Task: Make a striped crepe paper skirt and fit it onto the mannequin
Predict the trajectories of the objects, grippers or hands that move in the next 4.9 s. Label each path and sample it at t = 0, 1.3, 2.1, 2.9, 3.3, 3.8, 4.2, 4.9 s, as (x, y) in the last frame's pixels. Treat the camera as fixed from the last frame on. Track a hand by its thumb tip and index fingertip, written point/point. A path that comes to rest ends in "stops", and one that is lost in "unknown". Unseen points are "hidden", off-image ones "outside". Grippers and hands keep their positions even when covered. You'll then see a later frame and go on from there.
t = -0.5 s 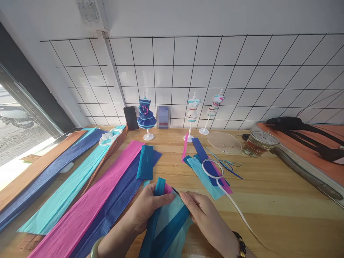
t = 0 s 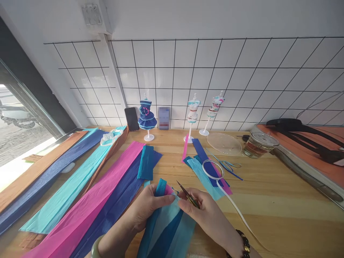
striped crepe paper panel: (166, 226) (161, 225) (162, 229) (163, 233) (163, 234) (162, 229) stops
black and yellow thread snips: (189, 196) (189, 196) (193, 192) (191, 195) (192, 194) (197, 187) (188, 197) (178, 199)
left hand: (176, 196)/(173, 199) (169, 192)/(171, 196) (174, 209)/(170, 215) (175, 216)/(161, 217) (177, 216)/(165, 220) (176, 209)/(184, 194) (175, 204)/(177, 205) (174, 202)/(182, 189)
right hand: (179, 200)/(179, 202) (180, 209)/(177, 200) (183, 199)/(179, 195) (180, 204)/(179, 203) (181, 204)/(181, 200) (188, 188)/(188, 191) (178, 207)/(179, 204) (178, 203)/(169, 200)

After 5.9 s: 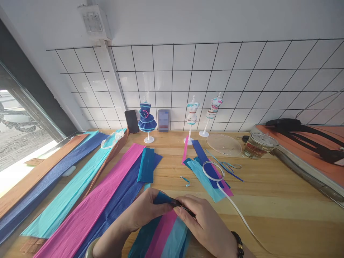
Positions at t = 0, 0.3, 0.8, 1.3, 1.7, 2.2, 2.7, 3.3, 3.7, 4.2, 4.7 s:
left hand: (179, 208)/(189, 192) (179, 208)/(188, 193) (179, 208)/(189, 192) (178, 209)/(187, 190) (179, 215)/(174, 202) (176, 203)/(181, 200) (177, 206)/(178, 206) (179, 206)/(179, 211) (181, 207)/(179, 210) (183, 208)/(186, 205) (177, 202)/(175, 205)

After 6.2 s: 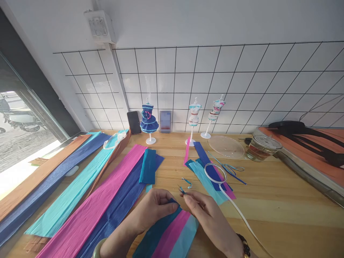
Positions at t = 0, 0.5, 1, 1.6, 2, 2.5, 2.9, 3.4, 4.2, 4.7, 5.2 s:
black and yellow thread snips: (184, 193) (193, 197) (195, 193) (182, 199) (180, 201) (179, 201) (179, 200) (178, 199) (182, 200) (178, 202) (179, 201)
left hand: (180, 206)/(179, 211) (180, 204)/(179, 201) (179, 201)/(178, 205) (178, 202)/(182, 203) (179, 203)/(180, 206) (179, 204)/(179, 207) (180, 204)/(181, 206) (181, 205)/(181, 208) (175, 196)/(178, 205) (183, 205)/(169, 214) (182, 204)/(169, 214)
right hand: (186, 195)/(182, 205) (180, 198)/(180, 189) (183, 196)/(183, 187) (186, 199)/(186, 215) (184, 201)/(189, 220) (181, 201)/(193, 221) (182, 199)/(195, 219) (183, 197)/(194, 217) (186, 195)/(197, 214) (182, 200)/(196, 215) (182, 199)/(196, 215)

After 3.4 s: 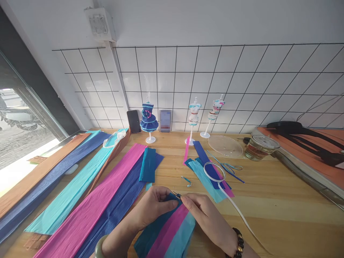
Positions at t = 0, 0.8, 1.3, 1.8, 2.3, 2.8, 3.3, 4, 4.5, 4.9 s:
striped crepe paper panel: (168, 228) (165, 227) (171, 232) (171, 231) (171, 230) (168, 225) (179, 207) (164, 197) (162, 195) (166, 232)
black and yellow thread snips: (178, 196) (182, 197) (179, 199) (179, 198) (183, 190) (190, 195) (218, 176) (219, 170) (264, 194) (286, 201)
left hand: (181, 203)/(181, 205) (176, 194)/(178, 203) (183, 202)/(169, 211) (182, 202)/(169, 211) (181, 201)/(171, 213) (173, 189)/(175, 203) (163, 186)/(171, 199) (148, 170)/(150, 170) (156, 182)/(160, 170) (149, 230)/(171, 196)
right hand: (183, 195)/(194, 214) (186, 193)/(197, 211) (182, 197)/(196, 212) (182, 196)/(195, 212) (186, 188)/(184, 205) (180, 201)/(182, 202) (203, 174)/(206, 179) (212, 168)/(205, 168) (265, 197)/(260, 194) (192, 180)/(181, 169)

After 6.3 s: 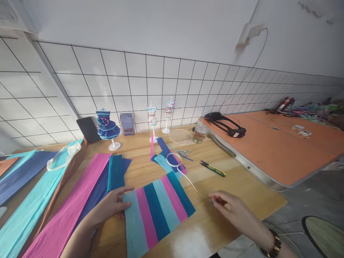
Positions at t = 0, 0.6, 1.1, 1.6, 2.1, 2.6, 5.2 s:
striped crepe paper panel: (157, 211) (158, 202) stops
left hand: (135, 200)/(135, 189) (129, 188)/(128, 187) (126, 184)/(125, 185) (128, 185)/(126, 185) (125, 186)/(125, 185) (118, 189)/(120, 186) (124, 183)/(123, 195)
right hand: (215, 201)/(209, 198) (205, 173)/(204, 174) (203, 172)/(203, 174) (203, 170)/(201, 173) (207, 173)/(202, 171) (211, 171)/(206, 166) (145, 130)/(145, 127)

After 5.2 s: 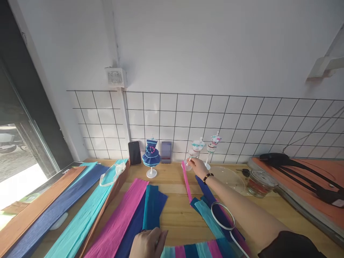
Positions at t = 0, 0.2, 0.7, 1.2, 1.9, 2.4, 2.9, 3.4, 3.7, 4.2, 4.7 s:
black and yellow thread snips: outside outside outside outside outside outside (271, 246) (184, 240) (176, 236) (177, 238) (176, 240)
small white mannequin with turquoise-trimmed bodice: (196, 150) (203, 148) (174, 203) (151, 213) (158, 216) (163, 208) (162, 210) (160, 209) stops
left hand: (164, 231)/(160, 248) (164, 231)/(160, 250) (172, 236)/(176, 230) (166, 234)/(171, 228) (168, 236)/(173, 252) (166, 230)/(169, 248) (166, 228)/(172, 236) (167, 228)/(170, 236) stops
right hand: (186, 163)/(186, 159) (195, 157)/(195, 154) (178, 248)/outside outside (174, 237)/(165, 234) (265, 238)/(265, 244) (276, 248)/(267, 242) (181, 243)/(179, 226) (177, 242)/(174, 226) (176, 243)/(173, 228) (173, 240)/(169, 231)

